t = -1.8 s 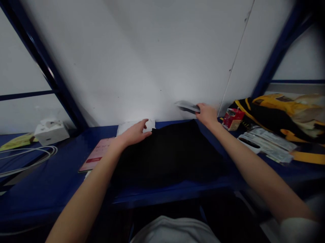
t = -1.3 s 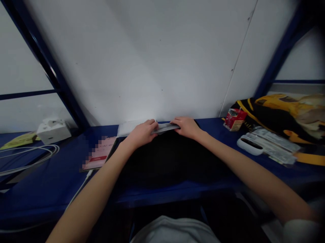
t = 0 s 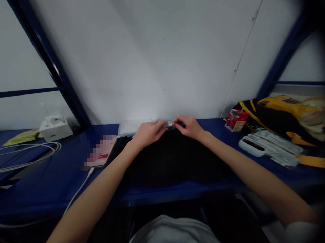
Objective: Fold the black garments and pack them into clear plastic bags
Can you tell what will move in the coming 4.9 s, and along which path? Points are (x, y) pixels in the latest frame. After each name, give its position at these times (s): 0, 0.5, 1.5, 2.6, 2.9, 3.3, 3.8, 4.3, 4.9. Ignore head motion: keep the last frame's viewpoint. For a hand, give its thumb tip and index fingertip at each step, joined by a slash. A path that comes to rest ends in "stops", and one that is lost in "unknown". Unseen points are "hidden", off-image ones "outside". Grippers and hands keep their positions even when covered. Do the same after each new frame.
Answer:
clear plastic bag: (170, 125) (171, 126) (176, 120) (180, 129) (175, 127) (172, 125) (173, 127) (172, 130) (172, 123)
black garment: hidden hidden (178, 120) (180, 134) (179, 127) (179, 122) (181, 119) (179, 117) (195, 98)
left hand: (166, 129)/(166, 125) (167, 128)/(166, 128) (156, 122)/(154, 123) (171, 135)/(172, 133) (166, 131)/(167, 129) (162, 124)/(162, 123) (162, 123)/(161, 122) (161, 124)/(160, 125) (158, 121)/(159, 121)
right hand: (174, 125)/(174, 126) (173, 125)/(174, 127) (195, 105)/(194, 105) (186, 135)/(179, 132) (180, 129)/(179, 128) (180, 126)/(179, 124) (179, 124)/(179, 119) (181, 121)/(178, 113) (199, 99)/(191, 100)

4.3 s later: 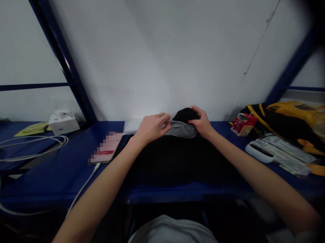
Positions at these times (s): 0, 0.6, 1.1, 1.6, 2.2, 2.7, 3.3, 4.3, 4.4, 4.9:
clear plastic bag: (181, 130) (183, 123) (155, 105) (141, 121) (144, 122) (146, 125) (148, 121) stops
black garment: (186, 117) (205, 99) (209, 101) (199, 110) (195, 128) (194, 130) (195, 130) (186, 134) (185, 135) (179, 138)
left hand: (169, 123)/(168, 124) (166, 120)/(166, 120) (138, 110)/(135, 110) (134, 126)/(127, 119) (131, 121)/(130, 119) (140, 132)/(147, 124) (145, 131)/(155, 122) (175, 127)/(177, 124) (175, 130)/(175, 129) (168, 131)/(169, 127)
right hand: (188, 121)/(185, 113) (209, 100)/(200, 101) (210, 99)/(201, 101) (201, 108)/(194, 108) (193, 126)/(188, 123) (191, 127)/(186, 124) (191, 127)/(187, 124) (187, 124)/(183, 122) (188, 121)/(186, 120) (185, 147)/(177, 137)

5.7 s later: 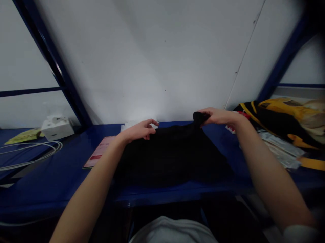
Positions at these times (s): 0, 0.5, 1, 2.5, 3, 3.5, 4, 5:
black garment: (178, 134) (180, 136) (179, 136) (171, 145) (172, 150) (166, 152) (165, 151) (168, 147)
left hand: (156, 131)/(159, 125) (172, 135)/(174, 134) (164, 129)/(164, 131) (149, 141)/(150, 139) (142, 163)/(144, 167) (137, 141)/(135, 140) (127, 142)/(124, 144) (145, 130)/(141, 133)
right hand: (201, 126)/(198, 124) (200, 133)/(204, 138) (195, 137)/(196, 133) (196, 145)/(195, 145) (209, 151)/(206, 154) (192, 165)/(199, 169) (193, 163)/(198, 166) (195, 130)/(198, 129)

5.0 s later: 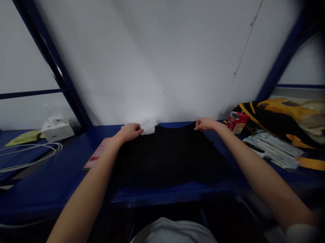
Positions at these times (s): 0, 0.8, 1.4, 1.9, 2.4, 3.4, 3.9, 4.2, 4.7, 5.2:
left hand: (145, 131)/(141, 134) (153, 131)/(159, 129) (157, 131)/(158, 130) (155, 132)/(156, 130) (160, 141)/(153, 145) (169, 150)/(170, 142) (159, 144)/(162, 141) (138, 174)/(144, 160) (137, 150)/(133, 156) (136, 146)/(131, 152)
right hand: (194, 131)/(197, 130) (196, 125)/(195, 122) (201, 126)/(199, 124) (203, 134)/(201, 132) (203, 138)/(200, 140) (186, 146)/(193, 145) (199, 144)/(202, 144) (217, 164)/(205, 157) (217, 162)/(213, 161) (214, 146)/(213, 147)

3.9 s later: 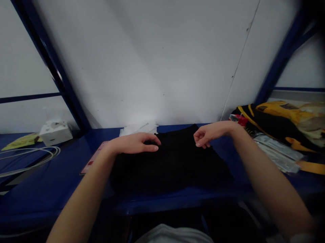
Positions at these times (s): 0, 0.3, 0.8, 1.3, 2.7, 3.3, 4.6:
black garment: (171, 154) (171, 154) (170, 156) (170, 155) (166, 158) (174, 148) (168, 145)
left hand: (158, 148)/(161, 145) (136, 179)/(143, 165) (135, 154)/(132, 160) (135, 150)/(130, 156) (135, 170)/(131, 155) (175, 165)/(178, 148) (140, 133)/(145, 122)
right hand: (198, 147)/(202, 147) (217, 169)/(205, 161) (217, 167)/(213, 165) (213, 149)/(213, 151) (177, 160)/(168, 149) (189, 132)/(184, 133) (192, 135)/(188, 137)

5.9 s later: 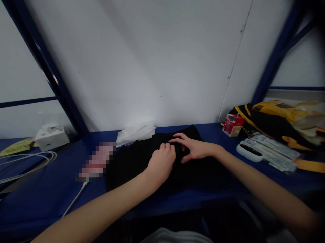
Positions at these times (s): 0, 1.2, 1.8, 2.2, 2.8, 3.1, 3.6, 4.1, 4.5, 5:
clear plastic bag: (137, 132) (142, 131) (171, 140) (178, 134) (171, 134) (176, 135) (173, 133) (172, 132) (171, 131) (165, 129)
black garment: (173, 143) (176, 139) (190, 122) (166, 145) (170, 143) (170, 140) (173, 137) (171, 136) (170, 135) (167, 130)
left hand: (169, 159)/(171, 152) (136, 139)/(137, 135) (160, 145)/(164, 134) (164, 148)/(166, 144) (158, 142)/(162, 134) (161, 142)/(164, 140) (160, 143)/(161, 142) (160, 138)/(160, 139) (160, 137)/(160, 139) (144, 127)/(144, 129)
right hand: (183, 163)/(170, 142) (184, 139)/(176, 132) (200, 129)/(196, 118) (178, 151)/(167, 147) (181, 145)/(172, 134) (174, 139)/(172, 138) (175, 139)/(176, 132) (166, 138)/(166, 136) (167, 136)/(166, 135) (187, 120)/(186, 119)

